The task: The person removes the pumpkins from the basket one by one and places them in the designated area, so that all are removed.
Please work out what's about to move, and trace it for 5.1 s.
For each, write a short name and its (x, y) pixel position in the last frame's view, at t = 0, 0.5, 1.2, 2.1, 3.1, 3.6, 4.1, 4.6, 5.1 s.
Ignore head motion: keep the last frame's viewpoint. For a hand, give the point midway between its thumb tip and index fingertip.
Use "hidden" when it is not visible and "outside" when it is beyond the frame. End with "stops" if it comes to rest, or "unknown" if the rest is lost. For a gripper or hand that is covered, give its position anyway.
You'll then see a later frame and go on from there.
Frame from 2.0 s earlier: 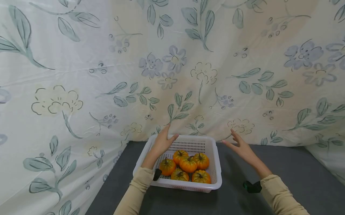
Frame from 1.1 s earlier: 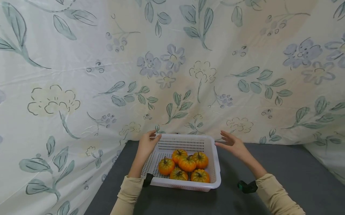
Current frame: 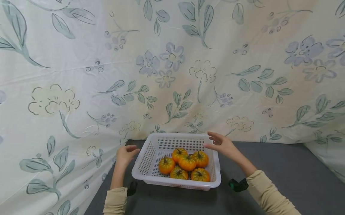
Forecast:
left hand: (137, 149) (137, 154) (139, 156) stops
right hand: (208, 138) (201, 140) (194, 142) (188, 151) (187, 156) (187, 160) stops

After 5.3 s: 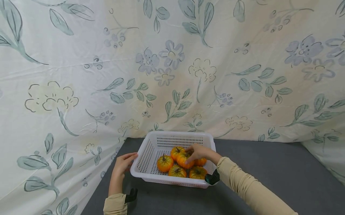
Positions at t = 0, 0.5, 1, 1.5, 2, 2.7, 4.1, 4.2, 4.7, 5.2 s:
small orange pumpkin: (185, 159) (186, 157) (186, 150) (190, 145) (194, 142) (204, 138) (220, 141) (221, 141) (225, 145) (227, 148)
right hand: (186, 158) (186, 155) (187, 148) (192, 143) (197, 140) (207, 136) (223, 138) (224, 139) (228, 143) (230, 147)

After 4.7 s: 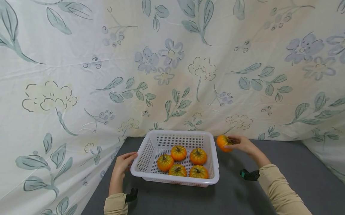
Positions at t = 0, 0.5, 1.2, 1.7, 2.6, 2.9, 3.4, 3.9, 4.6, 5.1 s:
small orange pumpkin: (225, 143) (227, 147) (228, 151) (230, 153) (227, 154) stops
right hand: (228, 142) (230, 146) (231, 150) (232, 151) (230, 152) (230, 152) (229, 151) (230, 145) (223, 136) (217, 134)

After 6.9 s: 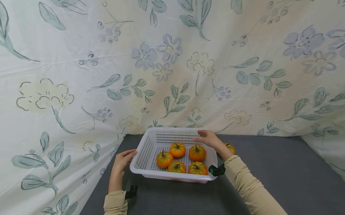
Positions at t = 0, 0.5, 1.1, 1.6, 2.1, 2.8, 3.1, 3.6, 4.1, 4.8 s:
right hand: (197, 136) (195, 140) (195, 145) (195, 146) (195, 147) (194, 151) (194, 152) (193, 152) (193, 152) (193, 149)

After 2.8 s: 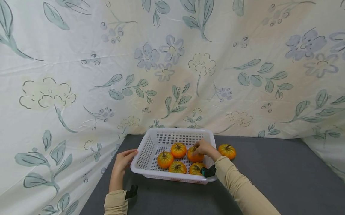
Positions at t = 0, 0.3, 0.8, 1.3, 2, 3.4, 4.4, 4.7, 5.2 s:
small orange pumpkin: (196, 154) (195, 154) (194, 155) (194, 155) (193, 152) (194, 142) (203, 137) (207, 136) (215, 135)
right hand: (194, 152) (195, 153) (194, 153) (194, 153) (193, 150) (195, 140) (204, 134) unknown

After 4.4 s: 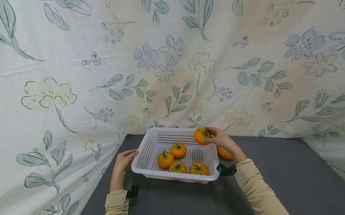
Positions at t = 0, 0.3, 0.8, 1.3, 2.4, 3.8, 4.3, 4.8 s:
small orange pumpkin: (203, 136) (207, 136) (215, 135) (224, 136) (241, 144) (246, 150) stops

